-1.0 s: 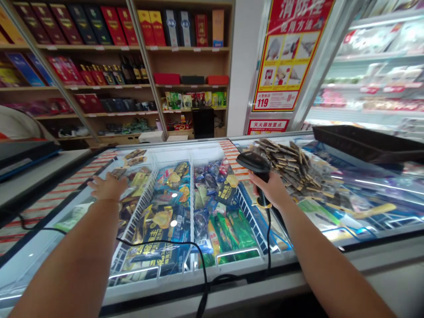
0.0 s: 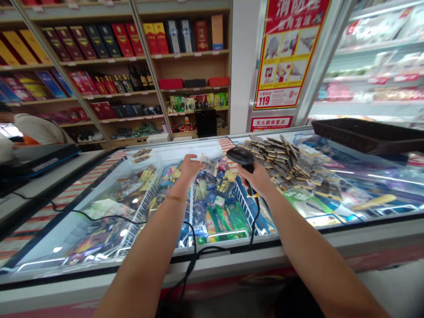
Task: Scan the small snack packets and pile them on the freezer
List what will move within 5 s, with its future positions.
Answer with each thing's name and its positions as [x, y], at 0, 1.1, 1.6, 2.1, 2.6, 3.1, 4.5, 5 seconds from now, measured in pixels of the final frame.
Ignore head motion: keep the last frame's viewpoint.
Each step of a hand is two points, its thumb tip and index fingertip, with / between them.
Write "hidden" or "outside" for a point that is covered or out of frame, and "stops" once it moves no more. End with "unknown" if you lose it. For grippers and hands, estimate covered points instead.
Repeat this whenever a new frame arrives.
black corded barcode scanner: [243, 159] [240, 162] [228, 173] [229, 172] [298, 147] [308, 144] [249, 161] [238, 161]
small clear snack packet with yellow edge: [209, 164] [207, 169] [187, 164] [194, 164] [258, 123] [270, 121] hidden hidden
small clear snack packet with yellow edge: [142, 153] [142, 153] [142, 153] [142, 153] [142, 153] [142, 153] hidden [152, 174]
small clear snack packet with yellow edge: [142, 158] [142, 158] [142, 158] [142, 158] [142, 158] [142, 158] hidden [150, 176]
left hand: [204, 166]/[197, 158] [213, 177]/[203, 160] [200, 163]/[197, 161] [202, 162]/[198, 163] [235, 133]/[225, 131] [250, 129]/[247, 132] unknown
right hand: [235, 167]/[241, 172] [234, 171]/[239, 174] [226, 183]/[231, 185] [227, 182]/[230, 183] [285, 152]/[291, 158] [292, 151]/[297, 156] [239, 167]/[245, 179] [230, 171]/[236, 175]

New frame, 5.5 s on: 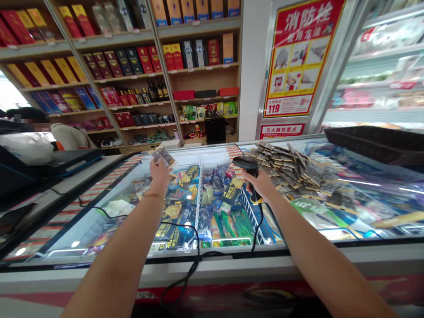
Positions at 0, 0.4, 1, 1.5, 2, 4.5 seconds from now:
black corded barcode scanner: [248, 167] [242, 171] [243, 170] [241, 173] [236, 177] [246, 172]
small clear snack packet with yellow edge: [183, 171] [203, 166] [203, 167] [204, 169] [205, 168] hidden
right hand: [239, 173]/[245, 178] [236, 179]/[240, 181] [236, 178]/[242, 181] [235, 181]/[242, 185] [232, 187]/[240, 190] [239, 179]/[245, 181]

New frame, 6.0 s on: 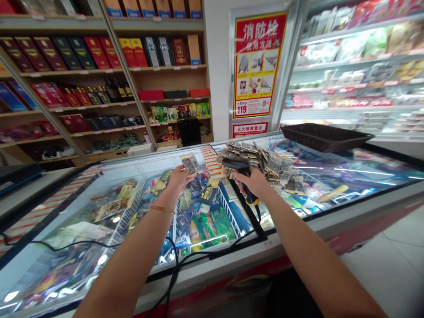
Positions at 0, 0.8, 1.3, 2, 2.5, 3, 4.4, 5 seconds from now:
black corded barcode scanner: [239, 167] [276, 153] [215, 164] [212, 173] [206, 177] [207, 178] [277, 152] [285, 149]
small clear snack packet with yellow edge: [191, 165] [233, 141] hidden hidden hidden hidden hidden hidden
small clear snack packet with yellow edge: [107, 208] [107, 208] [150, 186] [164, 178] [172, 175] [171, 175] [228, 131] [246, 136]
left hand: [192, 167]/[190, 165] [226, 139]/[222, 139] [162, 183]/[152, 181] [167, 184]/[166, 179] [175, 174]/[172, 172] [178, 176]/[170, 172] [226, 136]/[216, 134] [240, 139]/[231, 135]
right hand: [232, 174]/[239, 178] [266, 158]/[270, 162] [209, 173]/[216, 176] [206, 180]/[211, 182] [203, 187]/[209, 188] [203, 189]/[209, 191] [266, 157]/[270, 161] [275, 153]/[279, 159]

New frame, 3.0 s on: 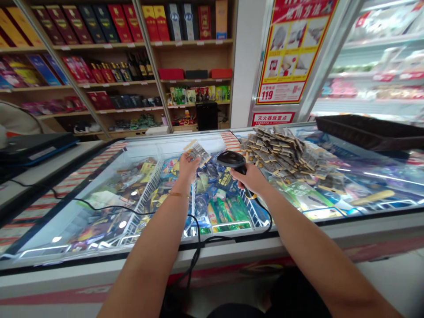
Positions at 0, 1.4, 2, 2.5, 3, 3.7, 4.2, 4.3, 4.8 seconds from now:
black corded barcode scanner: [234, 162] [325, 139] [338, 135] [294, 136] [230, 145] [212, 149] [171, 138] [177, 145] [182, 153]
small clear snack packet with yellow edge: [197, 154] [276, 105] [294, 114] hidden hidden hidden hidden hidden hidden
left hand: [202, 158]/[193, 153] [260, 118]/[248, 115] [272, 123]/[263, 118] [237, 142]/[232, 140] [219, 168]/[216, 167] [208, 167]/[205, 160] [178, 152]/[172, 154] [184, 159]/[177, 158] [190, 164]/[185, 166]
right hand: [229, 172]/[235, 175] [310, 143]/[313, 149] [324, 140]/[326, 147] [282, 140]/[288, 145] [222, 146]/[225, 153] unknown

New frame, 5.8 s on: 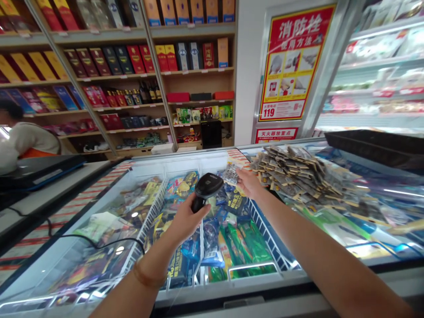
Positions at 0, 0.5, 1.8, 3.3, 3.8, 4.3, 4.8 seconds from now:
black corded barcode scanner: [206, 189] [208, 190] [98, 176] [189, 174] [191, 175] [196, 176] [203, 180]
small clear snack packet with yellow edge: [231, 174] [231, 172] [167, 187] [145, 186] stops
small clear snack packet with yellow edge: hidden hidden hidden [293, 151] [291, 150] [236, 167] [222, 165]
left hand: [213, 205]/[208, 198] [214, 208]/[207, 204] [110, 178]/[108, 185] [195, 184]/[191, 188] [197, 186]/[193, 188] [201, 189]/[196, 190] [205, 194]/[201, 196]
right hand: [234, 168]/[233, 169] [233, 168]/[231, 168] [171, 185]/[178, 180] [284, 151]/[298, 153] [284, 153]/[294, 145] [230, 157]/[232, 161] [224, 163]/[225, 160]

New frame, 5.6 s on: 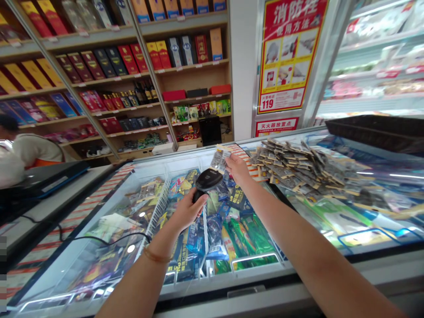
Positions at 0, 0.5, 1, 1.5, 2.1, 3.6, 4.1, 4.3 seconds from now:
black corded barcode scanner: [207, 182] [201, 179] [106, 186] [106, 181] [177, 171] [192, 181] [193, 181] [196, 182]
small clear snack packet with yellow edge: [221, 160] [220, 163] [170, 187] [138, 190] [128, 196] stops
small clear snack packet with yellow edge: hidden hidden hidden hidden [266, 146] [219, 179] [222, 168] [220, 165]
left hand: [210, 195]/[204, 198] [202, 189]/[198, 193] [114, 190]/[114, 199] [112, 185]/[114, 194] [180, 177]/[179, 186] [194, 193]/[193, 195] [194, 192]/[193, 195] [197, 193]/[195, 199]
right hand: [223, 156]/[223, 155] [221, 160]/[222, 160] [176, 174]/[179, 175] [151, 183]/[154, 181] [264, 139]/[261, 140] [216, 180]/[225, 178] [222, 163]/[223, 163] [220, 160]/[222, 159]

